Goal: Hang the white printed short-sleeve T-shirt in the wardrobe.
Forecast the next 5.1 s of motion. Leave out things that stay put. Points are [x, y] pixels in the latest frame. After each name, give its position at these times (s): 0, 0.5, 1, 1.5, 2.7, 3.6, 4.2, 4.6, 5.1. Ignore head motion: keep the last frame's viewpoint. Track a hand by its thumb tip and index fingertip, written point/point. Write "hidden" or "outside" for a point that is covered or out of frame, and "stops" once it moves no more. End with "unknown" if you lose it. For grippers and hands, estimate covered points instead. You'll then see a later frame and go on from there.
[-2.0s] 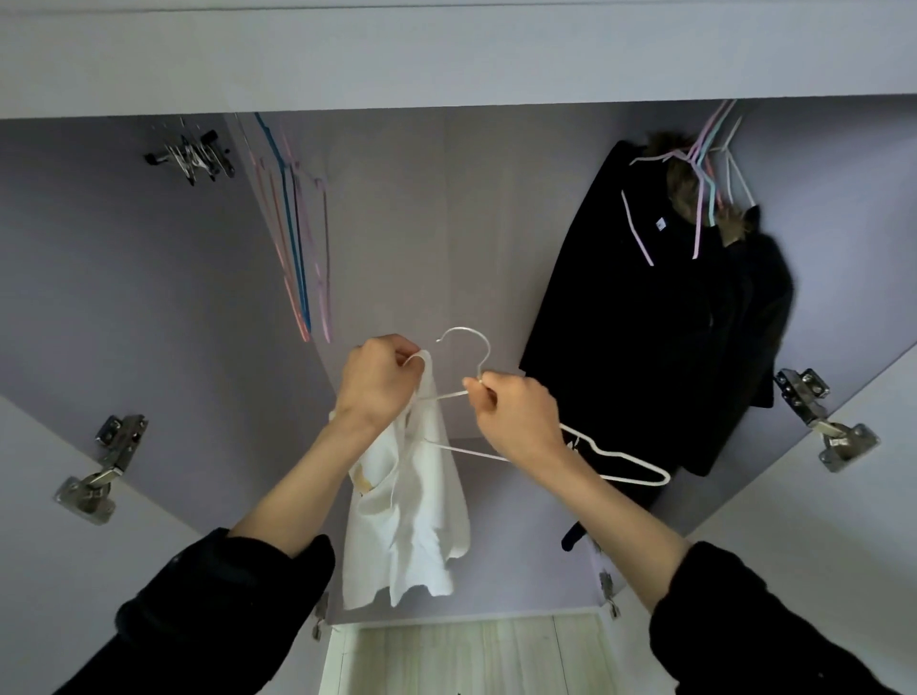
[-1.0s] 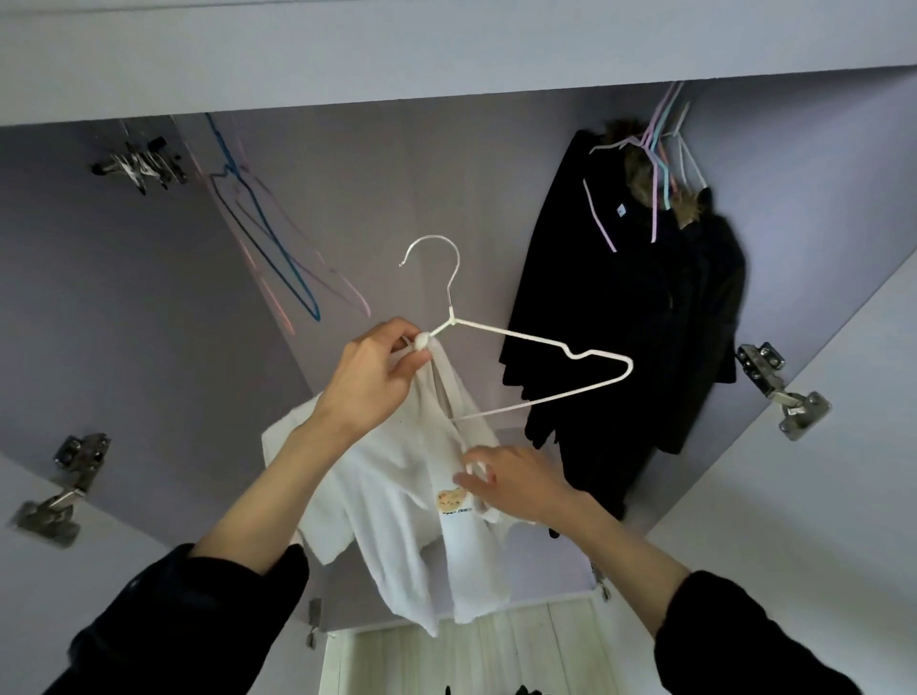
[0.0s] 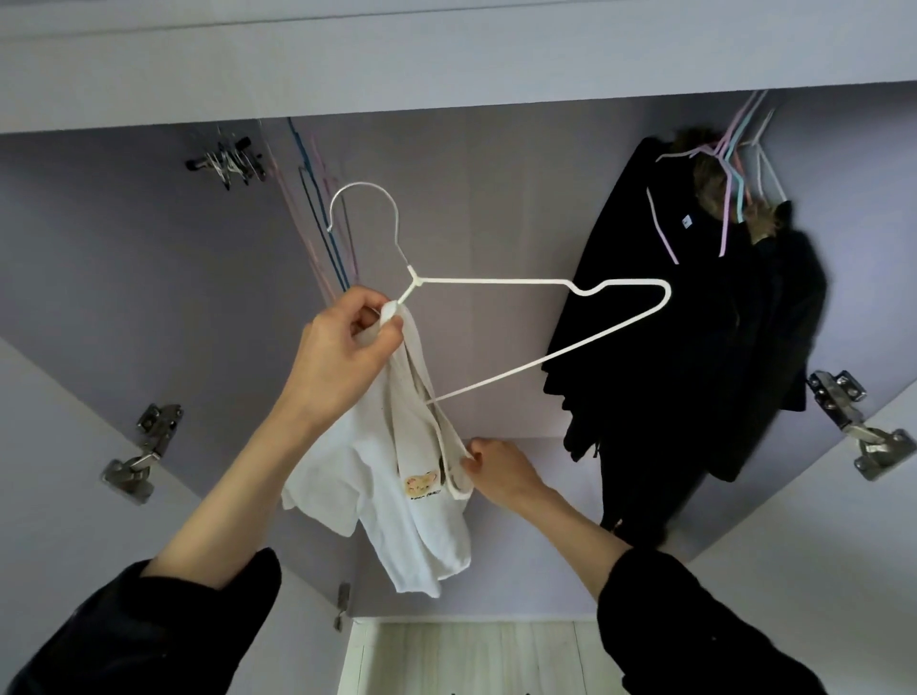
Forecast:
white T-shirt with bear print: [394, 466] [434, 488] [467, 484] [469, 485] [475, 497] [487, 451] [488, 454] [526, 473] [579, 491]
white wire hanger: [437, 341] [383, 378] [422, 360] [431, 353] [517, 355] [461, 307] [480, 318] [537, 338] [596, 327]
left hand: [398, 315]/[399, 314] [366, 360]/[374, 344] [402, 340]/[410, 324] [414, 332]/[414, 326] [410, 333]/[407, 340] [362, 331]/[370, 332] [379, 334]/[386, 337] [421, 365]/[424, 357] [447, 353]/[462, 335]
right hand: [466, 458]/[467, 467] [583, 396]/[580, 390] [603, 362]/[603, 375] [551, 365]/[548, 359] [516, 309]/[526, 347] [673, 337]/[659, 337] [572, 324]/[574, 292] [586, 330]/[578, 338] [631, 325]/[620, 327]

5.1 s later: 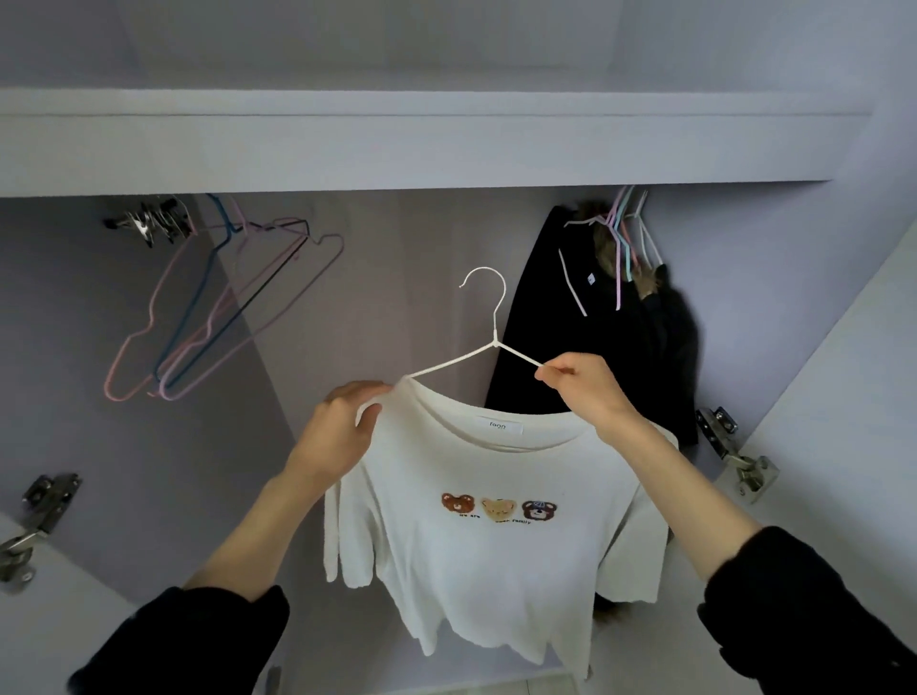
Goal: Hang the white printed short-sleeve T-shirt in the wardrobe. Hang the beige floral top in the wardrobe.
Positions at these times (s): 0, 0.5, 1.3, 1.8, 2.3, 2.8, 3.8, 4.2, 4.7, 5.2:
white T-shirt with bear print: [497, 530] [498, 441] [549, 384] [555, 387] [554, 379] stops
white wire hanger: [496, 375] [544, 282] [596, 233] [607, 228] [641, 269] hidden hidden hidden hidden hidden
left hand: [373, 403]/[388, 384] [411, 270]/[460, 181] [400, 260]/[460, 172] [416, 277]/[460, 181] [192, 592]/[204, 504] unknown
right hand: [540, 370]/[532, 372] [557, 318]/[543, 298] [596, 262]/[596, 248] [616, 273]/[622, 256] [354, 473]/[353, 419] unknown

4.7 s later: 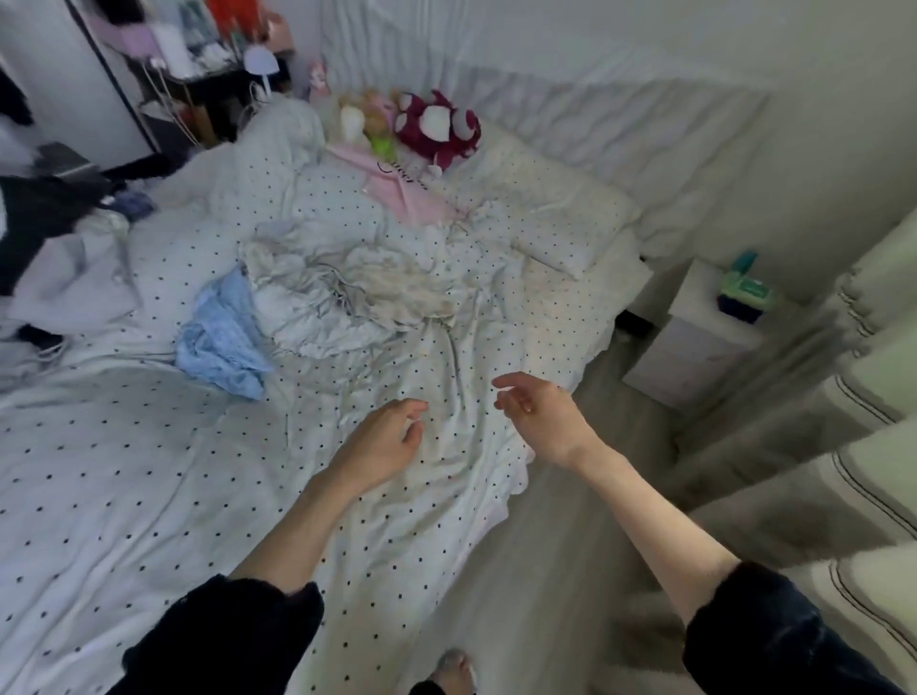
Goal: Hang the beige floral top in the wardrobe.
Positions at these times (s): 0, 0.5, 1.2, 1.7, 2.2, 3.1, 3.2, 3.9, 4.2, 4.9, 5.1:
beige floral top: [387, 291] [387, 291] [381, 280] [373, 299] [386, 293] [377, 277] [370, 264] [343, 254] [288, 544] hidden hidden
left hand: [418, 421]/[427, 406] [401, 315]/[398, 303] [388, 308]/[397, 311] [368, 309]/[357, 309] [385, 300]/[385, 303] [336, 265]/[340, 257] [327, 247]/[333, 233] [156, 165]/[128, 129] unknown
right hand: [506, 391]/[491, 382] [462, 271]/[453, 273] [398, 255]/[394, 253] [386, 268]/[388, 273] [398, 260]/[403, 270] [348, 256]/[321, 244] [340, 244]/[319, 243] [209, 80]/[182, 85] outside unknown

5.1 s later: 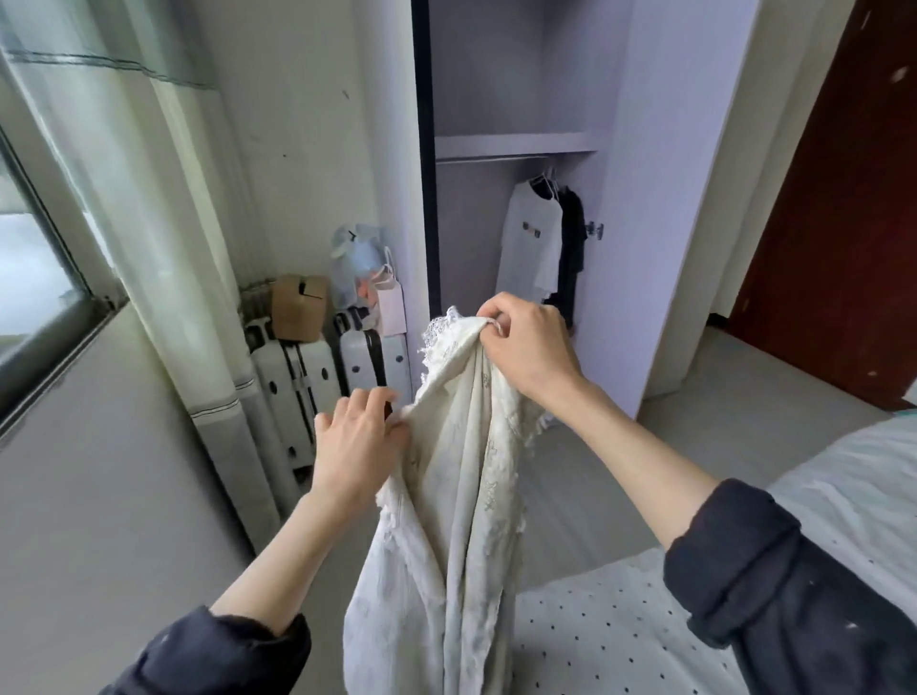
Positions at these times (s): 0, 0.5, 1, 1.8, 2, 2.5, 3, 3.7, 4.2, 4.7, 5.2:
beige floral top: [447, 502] [488, 360] [515, 305] [552, 273] [539, 272] [489, 254] [455, 248] [460, 253] [476, 258] [481, 273] [475, 272]
light pink hanger: hidden hidden hidden [432, 214] [432, 214] [432, 214] [432, 214] [449, 209] [490, 228] [513, 261] [510, 264]
left hand: [398, 412]/[390, 388] [456, 330]/[458, 339] [501, 286]/[494, 287] [515, 226]/[517, 225] [504, 234]/[506, 233] [476, 228]/[478, 230] [440, 229]/[441, 224] [439, 231]/[440, 228] [459, 237]/[461, 235] [456, 250]/[458, 248] [461, 246]/[462, 245]
right hand: [494, 321]/[478, 318] [528, 263]/[519, 261] [579, 249]/[576, 249] [592, 233]/[583, 229] [572, 234]/[563, 238] [512, 235]/[504, 240] [438, 211]/[435, 215] [459, 206]/[451, 199] [496, 220]/[503, 225] [512, 236]/[512, 244] [506, 238]/[507, 247]

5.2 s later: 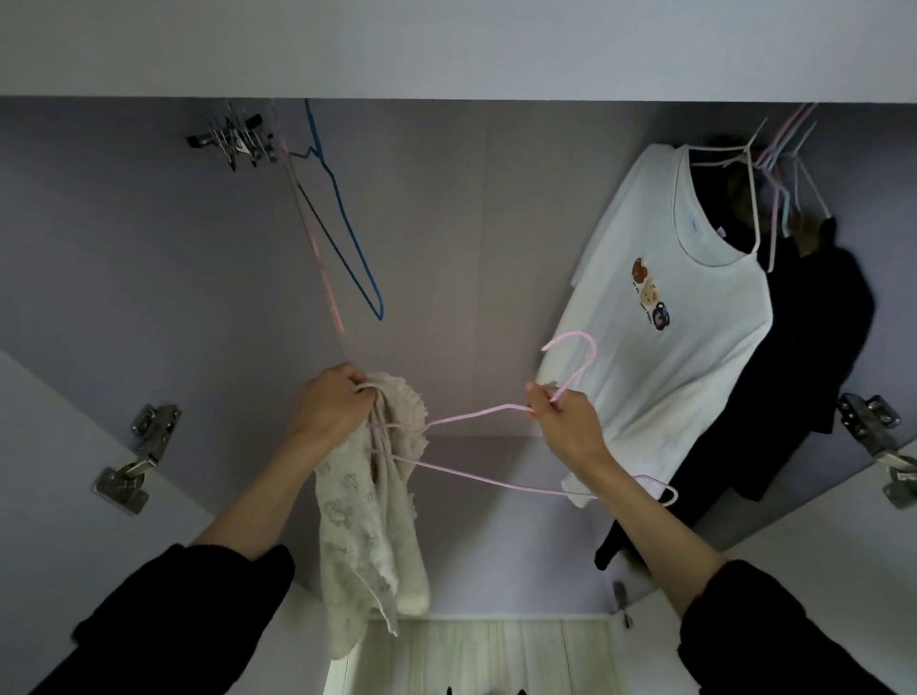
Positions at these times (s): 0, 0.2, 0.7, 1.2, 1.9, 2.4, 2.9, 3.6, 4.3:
beige floral top: [372, 509] [381, 491] [415, 477] [429, 500] [379, 464] [398, 443] [415, 455] [452, 445] [527, 456]
light pink hanger: [530, 444] [483, 456] [478, 435] [476, 478] [430, 391] [416, 361] [424, 344] [479, 355] [578, 353]
left hand: [369, 385]/[370, 387] [403, 375]/[400, 376] [431, 389]/[421, 379] [410, 402]/[427, 400] [341, 370]/[348, 366] [333, 350]/[337, 340] [357, 327]/[348, 326] [424, 334]/[402, 337] [380, 349]/[370, 353]
right hand: [529, 383]/[521, 419] [466, 399]/[479, 438] [485, 387]/[471, 409] [474, 443]/[458, 425] [537, 362]/[522, 316] [580, 348]/[564, 334] [513, 398]/[519, 400] [463, 311]/[461, 319] [569, 300]/[574, 318]

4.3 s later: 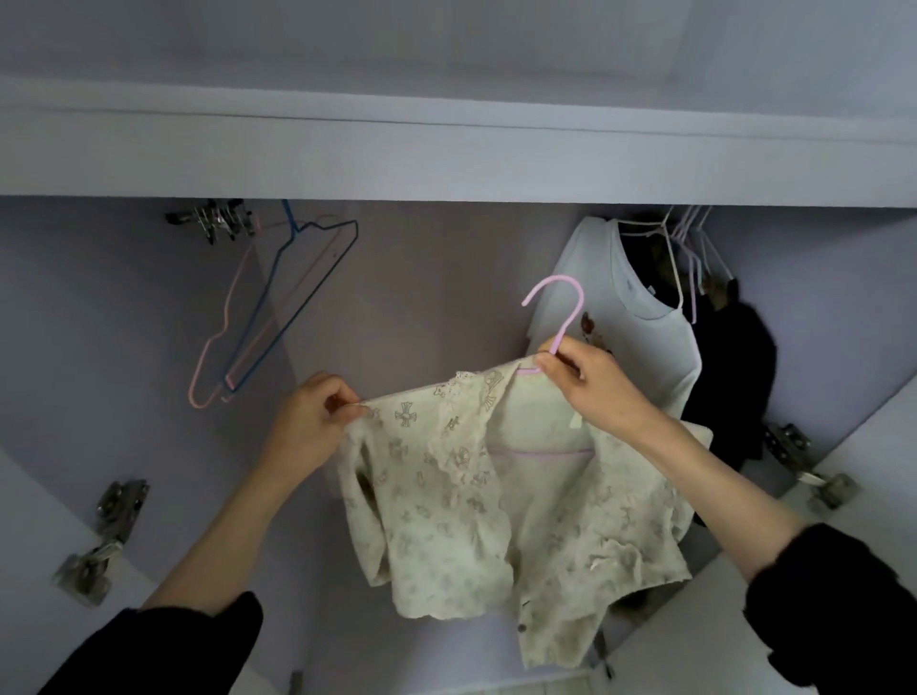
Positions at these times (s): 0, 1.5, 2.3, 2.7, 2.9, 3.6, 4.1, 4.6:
beige floral top: [509, 502] [484, 517] [620, 432] [625, 387] [615, 383] [640, 390] [694, 424] hidden
light pink hanger: [545, 401] [495, 410] [619, 301] [621, 275] [622, 270] [658, 271] [715, 267] hidden
left hand: [362, 408]/[353, 412] [411, 383]/[424, 382] [557, 281]/[611, 212] [524, 275]/[612, 182] [525, 271]/[615, 179] [529, 277]/[608, 184] [448, 512]/[446, 449] unknown
right hand: [534, 355]/[541, 371] [560, 406]/[564, 408] [644, 328]/[628, 326] [656, 279]/[648, 277] [646, 273]/[633, 270] [663, 297]/[667, 278] [530, 425]/[515, 393] unknown

